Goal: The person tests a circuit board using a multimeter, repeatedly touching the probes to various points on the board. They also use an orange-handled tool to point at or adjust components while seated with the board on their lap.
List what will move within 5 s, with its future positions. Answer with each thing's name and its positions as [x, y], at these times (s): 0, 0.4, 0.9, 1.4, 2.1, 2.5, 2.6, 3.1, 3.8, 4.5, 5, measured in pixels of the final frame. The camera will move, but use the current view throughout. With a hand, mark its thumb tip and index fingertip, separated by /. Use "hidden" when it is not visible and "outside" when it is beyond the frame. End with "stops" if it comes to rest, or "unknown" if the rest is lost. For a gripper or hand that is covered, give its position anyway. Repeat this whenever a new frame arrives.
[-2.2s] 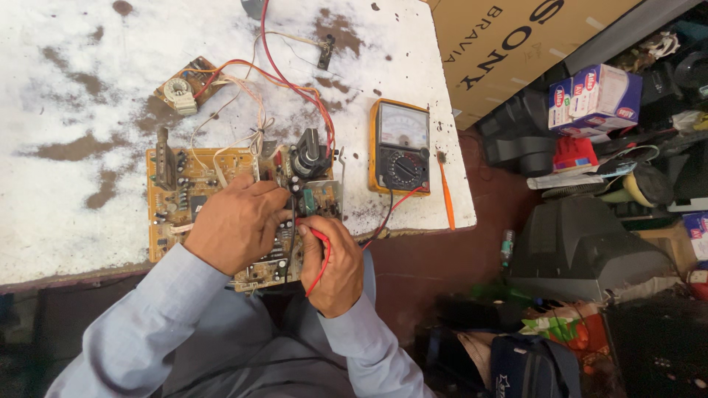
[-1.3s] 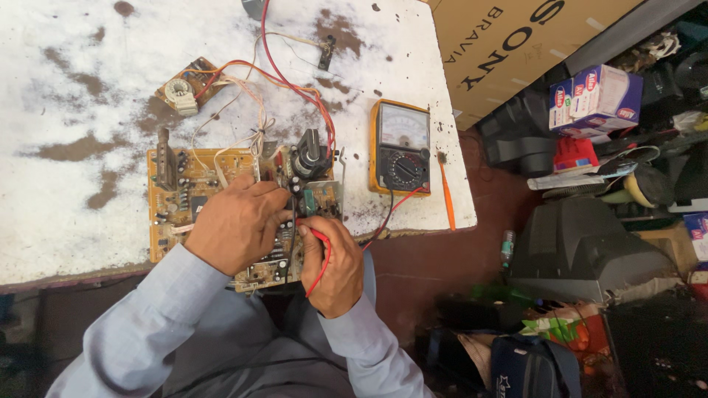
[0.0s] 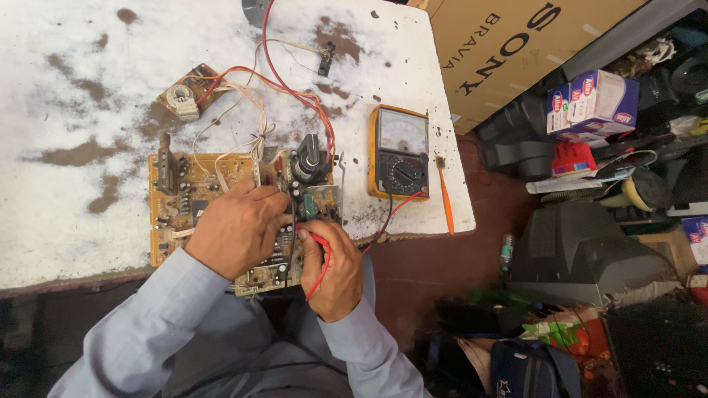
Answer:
red multimeter probe: [313, 237] [313, 236] [313, 237] [313, 237] [317, 239] [341, 231] [340, 232] [335, 250] [330, 250] [324, 243] [315, 240]
black multimeter probe: [293, 213] [293, 213] [293, 213] [293, 214] [297, 216] [294, 210] [293, 210] [291, 229] stops
right hand: [305, 231]/[305, 226] [305, 231]/[305, 226] [304, 231]/[305, 226] [304, 231]/[304, 227] [307, 233]/[307, 227] [344, 233]/[343, 224] [343, 235]/[342, 226] [339, 256]/[338, 245] [332, 255]/[331, 245] [329, 252]/[328, 242] [314, 242]/[315, 234]

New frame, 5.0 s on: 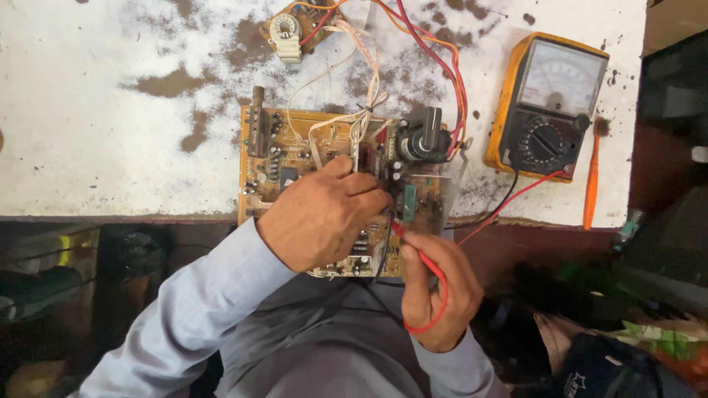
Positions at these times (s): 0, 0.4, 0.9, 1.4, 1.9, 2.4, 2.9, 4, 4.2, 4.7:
red multimeter probe: [412, 243] [411, 251] [417, 250] [415, 255] [414, 255] [415, 254] [414, 254] [472, 299] [452, 310] [442, 308]
black multimeter probe: [389, 223] [393, 219] [393, 217] [390, 223] [389, 222] [390, 221] [389, 221] [334, 308] [332, 345] [356, 332]
left hand: [376, 226]/[379, 212] [380, 226]/[377, 212] [371, 220]/[384, 206] [370, 222]/[381, 206] [368, 222]/[379, 206] [369, 221]/[378, 207] [369, 221]/[378, 207] [347, 294]/[352, 279] [349, 319]/[349, 310] [358, 328]/[364, 312]
right hand: [410, 245]/[413, 235] [400, 241]/[403, 229] [408, 242]/[406, 233] [403, 246]/[403, 236] [401, 246]/[401, 237] [401, 244]/[402, 236] [401, 245]/[401, 237] [481, 313]/[479, 297] [459, 318]/[459, 310] [453, 325]/[448, 309]

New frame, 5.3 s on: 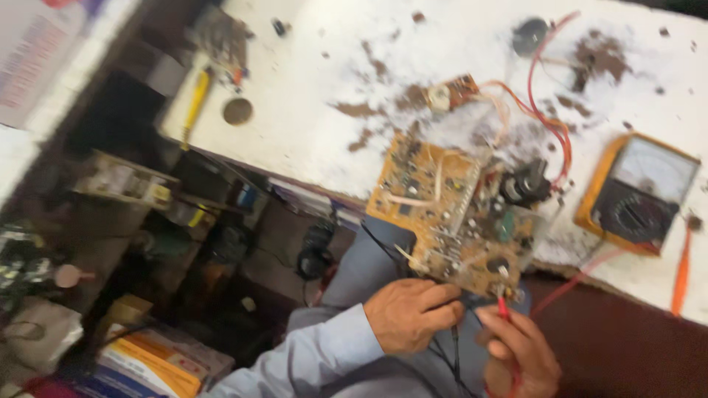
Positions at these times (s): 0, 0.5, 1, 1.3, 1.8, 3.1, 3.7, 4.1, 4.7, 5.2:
red multimeter probe: [504, 316] [493, 323] [486, 326] [485, 326] [520, 329] [499, 263] [491, 268] [483, 268] stops
black multimeter probe: [454, 323] [468, 336] [466, 333] [462, 337] [422, 301] [418, 246] [420, 255] stops
left hand: [442, 327]/[459, 311] [450, 335]/[462, 319] [446, 338]/[456, 324] [442, 339]/[459, 322] [440, 298]/[441, 279] [430, 249]/[430, 243] [433, 253]/[430, 247] stops
right hand: [492, 339]/[493, 320] [458, 334]/[474, 319] [449, 334]/[466, 319] [447, 342]/[467, 323] [512, 332]/[529, 319] [507, 269]/[501, 258] [494, 269]/[491, 263] [482, 260]/[480, 263] stops

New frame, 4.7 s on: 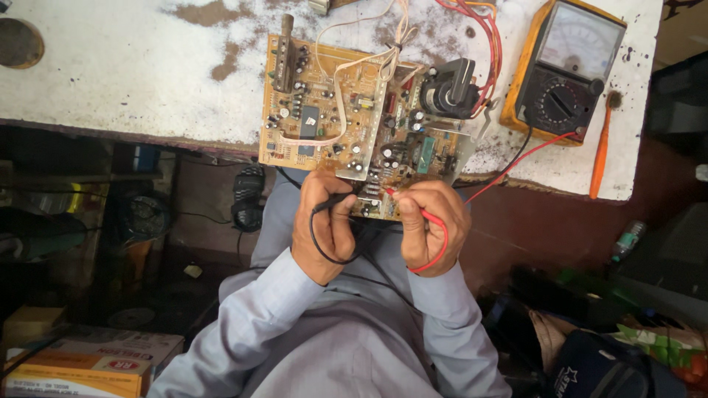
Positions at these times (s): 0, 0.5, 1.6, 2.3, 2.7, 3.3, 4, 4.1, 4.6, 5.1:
red multimeter probe: [405, 201] [402, 199] [420, 214] [413, 205] [412, 205] [412, 205] [414, 208] stops
black multimeter probe: [333, 200] [338, 199] [343, 205] stops
left hand: [347, 195]/[345, 189] [349, 197]/[347, 192] [357, 198]/[354, 191] [359, 198]/[358, 192] stops

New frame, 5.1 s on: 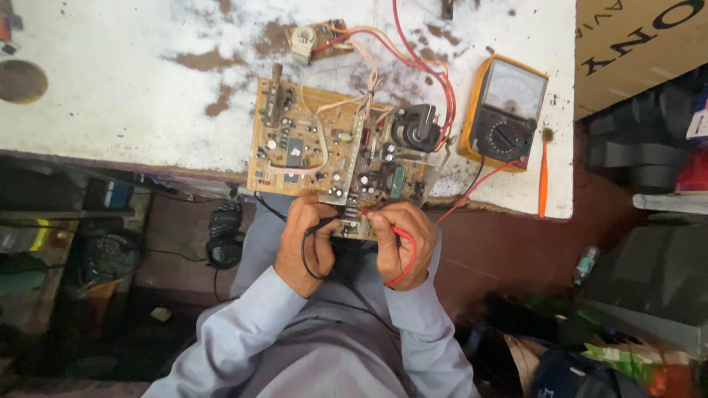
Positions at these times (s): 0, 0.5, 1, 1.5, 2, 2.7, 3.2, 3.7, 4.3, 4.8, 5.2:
red multimeter probe: [385, 226] [389, 224] [384, 224] [382, 224] [383, 224] [427, 205] [421, 204] [465, 217] [424, 301] [431, 292] [424, 296]
black multimeter probe: [323, 222] [318, 221] [322, 220] [322, 222] [323, 223] [321, 217] [317, 213] [296, 278] [400, 300] [410, 280] [402, 287]
left hand: [330, 221]/[332, 216] [329, 218]/[328, 212] [330, 221]/[330, 215] [333, 220]/[331, 214] [333, 219]/[331, 215] [331, 216]/[331, 210] [328, 212]/[328, 207] [314, 264]/[315, 257] [394, 307]/[396, 298] [334, 267]/[316, 246] [338, 231]/[335, 212]
right hand: [377, 213]/[376, 216] [387, 213]/[382, 216] [379, 213]/[376, 218] [376, 213]/[375, 218] [376, 212]/[375, 218] [455, 224]/[434, 204] [445, 212]/[427, 202] [476, 236]/[462, 215] [403, 317]/[407, 292] [412, 297]/[418, 280] [407, 304]/[413, 287]

